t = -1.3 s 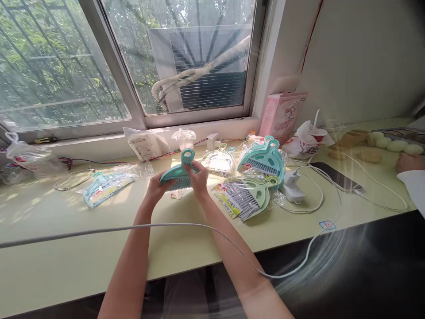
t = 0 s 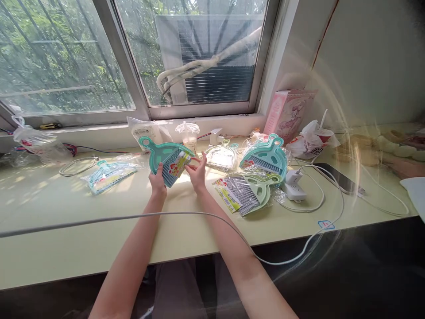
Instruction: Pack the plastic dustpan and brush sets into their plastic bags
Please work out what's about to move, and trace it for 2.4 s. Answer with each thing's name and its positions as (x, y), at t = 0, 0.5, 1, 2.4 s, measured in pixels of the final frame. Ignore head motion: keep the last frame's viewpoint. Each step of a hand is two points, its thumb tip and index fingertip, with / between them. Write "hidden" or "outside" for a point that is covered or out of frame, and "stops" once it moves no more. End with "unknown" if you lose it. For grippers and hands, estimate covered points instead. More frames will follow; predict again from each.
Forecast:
teal dustpan and brush set: (166, 160) (167, 161) (175, 160) (178, 166)
clear plastic bag: (140, 163) (140, 163) (140, 163) (151, 176)
left hand: (162, 161)/(162, 162) (161, 161)/(165, 162) (178, 169)/(172, 165) (153, 182)/(146, 169)
right hand: (185, 163)/(201, 150) (180, 169)/(184, 155) (184, 169)/(195, 162) (183, 169)/(186, 167)

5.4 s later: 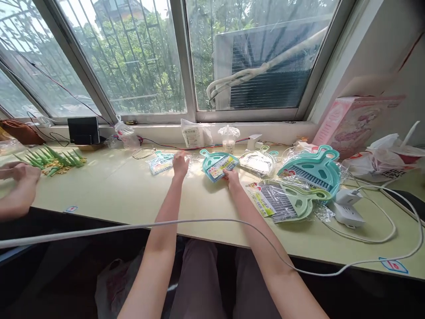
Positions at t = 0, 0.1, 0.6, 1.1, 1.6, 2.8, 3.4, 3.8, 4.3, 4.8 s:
teal dustpan and brush set: (217, 165) (219, 167) (211, 174) (215, 168) (217, 163) (216, 161) (222, 155) (221, 154) (228, 156) (228, 157)
colorful paper label card: (221, 167) (223, 169) (219, 174) (220, 170) (221, 165) (221, 165) (229, 162) (226, 163) (228, 161) (231, 165)
clear plastic bag: (192, 164) (193, 170) (191, 165) (195, 159) (200, 144) (206, 147) (217, 150) (217, 150) (225, 153) (225, 154)
left hand: (191, 162)/(189, 159) (194, 167)/(191, 164) (187, 169)/(188, 168) (190, 163)/(190, 160) (198, 162)/(201, 157) (191, 154)/(190, 156) (223, 169)/(206, 153) (213, 164)/(200, 155) (228, 170)/(214, 159) (222, 164)/(214, 160)
right hand: (223, 170)/(225, 168) (223, 170)/(225, 168) (220, 176)/(220, 172) (220, 172)/(221, 169) (221, 167)/(224, 166) (219, 168)/(222, 167) (225, 165)/(228, 162) (223, 164)/(227, 162) (229, 164)/(233, 166) (234, 164)/(234, 163)

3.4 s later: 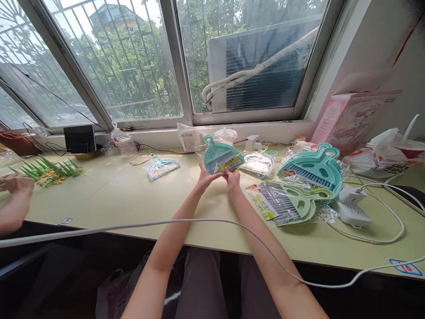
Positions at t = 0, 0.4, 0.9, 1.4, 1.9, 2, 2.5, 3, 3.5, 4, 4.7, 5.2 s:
teal dustpan and brush set: (220, 157) (219, 156) (226, 158) (226, 159) (217, 158) (217, 157) (222, 157) (220, 157) (224, 159) (224, 158) (201, 159) (211, 164)
colorful paper label card: (228, 164) (225, 165) (227, 163) (230, 166) (219, 166) (221, 168) (225, 166) (225, 166) (227, 163) (226, 164) (202, 163) (213, 169)
clear plastic bag: (214, 152) (215, 152) (223, 154) (223, 156) (215, 157) (216, 156) (221, 157) (220, 157) (224, 159) (224, 158) (201, 159) (211, 164)
left hand: (221, 172)/(204, 155) (211, 167)/(198, 158) (227, 172)/(213, 161) (221, 166)/(213, 162) (209, 164)/(207, 162) (209, 164)/(206, 161) (219, 169)/(211, 165) (218, 168)/(210, 162) (226, 172)/(220, 167) (221, 170)/(219, 169) (195, 169)/(195, 169) (205, 177)/(206, 171)
right hand: (224, 167)/(227, 164) (222, 166)/(225, 164) (227, 165)/(232, 167) (233, 166)/(233, 164) (219, 168)/(223, 166) (217, 170)/(223, 166) (220, 167)/(227, 165) (225, 166)/(227, 165) (228, 164)/(232, 164) (227, 165)/(230, 165) (223, 170)/(219, 168) (225, 168)/(225, 166)

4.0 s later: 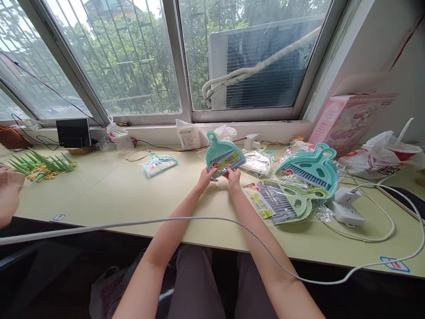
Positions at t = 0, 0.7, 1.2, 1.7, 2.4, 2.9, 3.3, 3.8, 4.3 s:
teal dustpan and brush set: (223, 156) (200, 157) (210, 161) (214, 161) (181, 161) (156, 162) stops
colorful paper label card: (225, 162) (201, 160) (211, 167) (214, 166) (181, 164) (161, 165) stops
clear plastic bag: (223, 156) (200, 157) (210, 161) (214, 161) (180, 161) (156, 162) stops
light green dustpan: (258, 162) (258, 162) (258, 162) (258, 162) (258, 162) (258, 162) (255, 160) (207, 168) (200, 165)
green brush with gray bristles: (257, 164) (257, 164) (257, 164) (257, 164) (257, 164) (257, 164) (255, 162) (207, 170) (201, 166)
clear plastic bag: (258, 163) (258, 163) (258, 163) (258, 163) (258, 163) (258, 163) (255, 161) (207, 169) (199, 165)
left hand: (219, 168)/(217, 167) (193, 166)/(193, 166) (203, 175)/(204, 169) (206, 175)/(206, 167) (174, 167)/(171, 165) (153, 165)/(138, 164) (187, 169)/(188, 164) (194, 162)/(204, 168) unknown
right hand: (225, 163)/(229, 163) (222, 168)/(217, 166) (223, 166)/(223, 164) (225, 165)/(227, 163) (224, 164)/(223, 162) (238, 172)/(236, 159) (246, 165)/(244, 156) (213, 182)/(201, 178) (212, 175)/(210, 179)

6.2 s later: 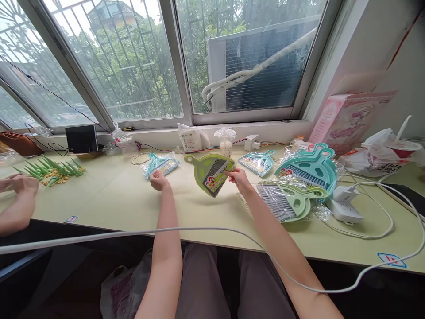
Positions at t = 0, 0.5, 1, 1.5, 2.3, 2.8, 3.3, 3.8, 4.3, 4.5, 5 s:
light green dustpan: (210, 172) (215, 166) (206, 162) (206, 162) (188, 157) (204, 160) (222, 173) (224, 174) (222, 174) (217, 169) (208, 166)
green brush with gray bristles: (212, 173) (214, 168) (208, 166) (208, 165) (241, 160) (230, 171) (222, 173) (224, 175) (222, 175) (217, 172) (210, 168)
colorful paper label card: (219, 176) (220, 177) (228, 183) (229, 189) (232, 194) (232, 194) (232, 194) (232, 194) (232, 194) (232, 194) (234, 185)
right hand: (222, 173)/(227, 173) (223, 175)/(227, 172) (235, 177)/(232, 171) (229, 173)/(227, 172) (240, 158)/(240, 157) (232, 162)/(235, 164) (229, 164)/(228, 163) (228, 164)/(229, 162) (228, 163)/(229, 161) (237, 160)/(234, 160) (229, 182)/(231, 178)

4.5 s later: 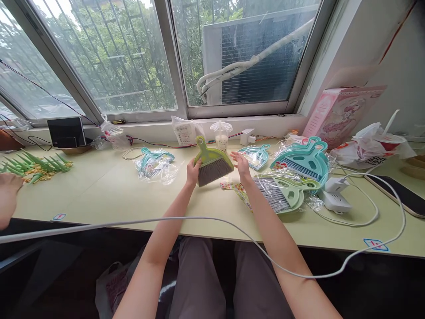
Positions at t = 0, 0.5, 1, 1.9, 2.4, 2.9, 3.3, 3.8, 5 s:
light green dustpan: (213, 163) (204, 160) (202, 160) (215, 159) (217, 163) (215, 163) (217, 165) (215, 167) (218, 157)
green brush with gray bristles: (213, 166) (205, 162) (205, 162) (215, 160) (218, 162) (215, 162) (217, 164) (215, 166) (218, 157)
colorful paper label card: (228, 185) (230, 178) (228, 162) (220, 169) (221, 167) (220, 166) (221, 167) (221, 169) (221, 165)
clear plastic bag: (160, 171) (160, 171) (160, 171) (160, 171) (160, 171) (183, 173) (183, 172) (187, 165) (206, 151)
left hand: (202, 158)/(203, 158) (199, 161)/(196, 158) (199, 160)/(195, 159) (214, 167)/(207, 159) (185, 162)/(179, 155) (179, 174)/(185, 172) (195, 173)/(196, 167) (188, 166)/(194, 160) (205, 157)/(209, 156)
right hand: (233, 153)/(230, 154) (225, 176)/(226, 173) (227, 161)/(230, 163) (222, 163)/(228, 163) (223, 165)/(225, 166) (221, 164)/(223, 166) (222, 165)/(224, 164) (221, 167)/(223, 167) (219, 161)/(222, 164)

